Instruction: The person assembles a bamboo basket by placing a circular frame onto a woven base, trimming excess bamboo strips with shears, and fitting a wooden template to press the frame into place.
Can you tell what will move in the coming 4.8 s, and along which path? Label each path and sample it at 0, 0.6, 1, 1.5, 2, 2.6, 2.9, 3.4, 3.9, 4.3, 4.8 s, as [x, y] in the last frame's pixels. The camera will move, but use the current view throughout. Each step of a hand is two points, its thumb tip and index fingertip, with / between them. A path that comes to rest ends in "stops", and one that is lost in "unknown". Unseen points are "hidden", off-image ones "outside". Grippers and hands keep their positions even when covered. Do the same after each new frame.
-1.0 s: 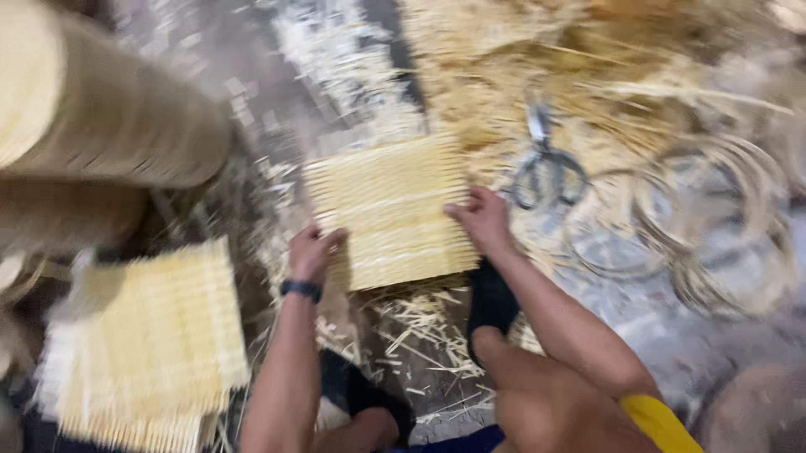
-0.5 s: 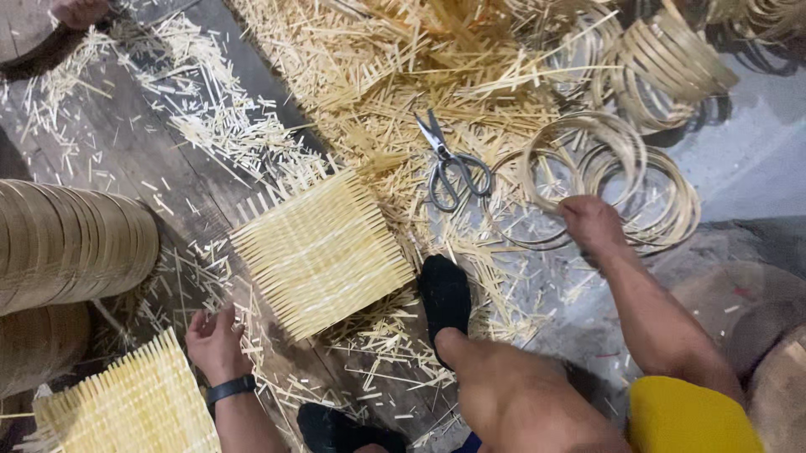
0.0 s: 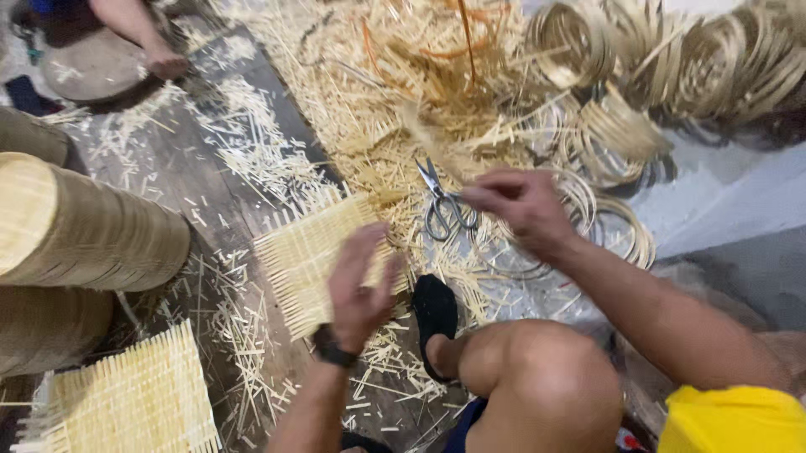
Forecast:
square woven bamboo mat: [321, 258] [321, 258] [321, 258] [321, 258] [321, 258] [321, 258] [321, 258] [321, 258] [321, 258] [321, 258] [333, 247]
thin bamboo ring frame: [460, 170] [350, 372] [351, 383] [309, 307] [312, 300] [322, 263] [319, 260] [324, 261] [334, 266] [335, 267] [328, 255]
left hand: [390, 257]/[378, 230] [258, 274]/[290, 273] [257, 255]/[294, 300] [245, 253]/[264, 263] [254, 253]/[257, 278] [290, 279]/[285, 273] [290, 279]/[283, 278] [289, 275]/[285, 274] [300, 276]/[294, 277] [299, 273]/[298, 273] [316, 222]/[318, 220]
right hand: [468, 200]/[465, 197] [291, 285]/[301, 265] [293, 292]/[305, 284] [357, 205]/[367, 235] [358, 218]/[386, 242] [371, 229]/[374, 221] [367, 226]/[370, 219] [377, 223]/[380, 220] [387, 227]/[391, 224] [383, 229]/[390, 220] [339, 315]/[325, 287]

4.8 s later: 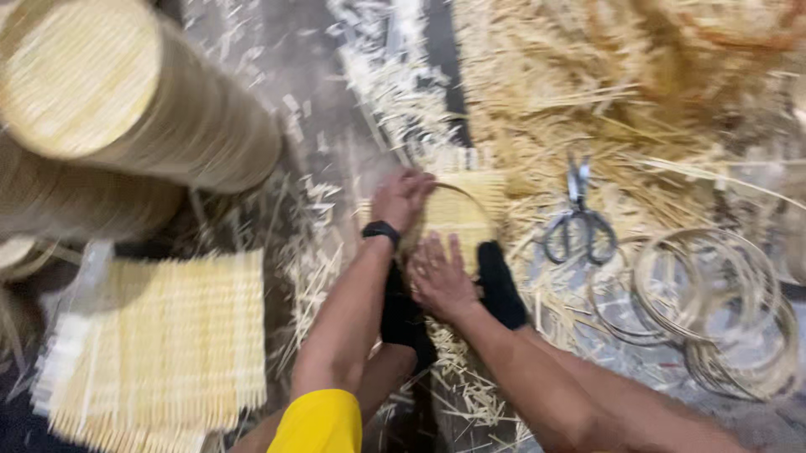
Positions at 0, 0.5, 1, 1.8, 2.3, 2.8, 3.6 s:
square woven bamboo mat: [443, 224] [449, 236] [430, 236] [423, 240] [452, 192] [425, 266] [428, 251]
thin bamboo ring frame: [445, 235] [444, 239] [428, 240] [423, 240] [446, 193] [423, 270] [427, 255]
large metal shears: [578, 214] [578, 214] [578, 214] [578, 214] [578, 214] [556, 230] [536, 249]
round wooden template: hidden hidden hidden hidden [429, 178] [424, 269] [429, 252]
left hand: [430, 185]/[430, 183] [434, 173]/[431, 173] [422, 179]/[408, 194] [390, 194]/[389, 200] [428, 219]/[416, 207] [448, 296]/[412, 250] [456, 273]/[409, 229]
right hand: [411, 290]/[410, 256] [447, 179]/[447, 180] [456, 182]/[453, 197] [401, 177]/[417, 186] [629, 244]/[645, 252] [543, 260]/[574, 244] [504, 262]/[499, 272]

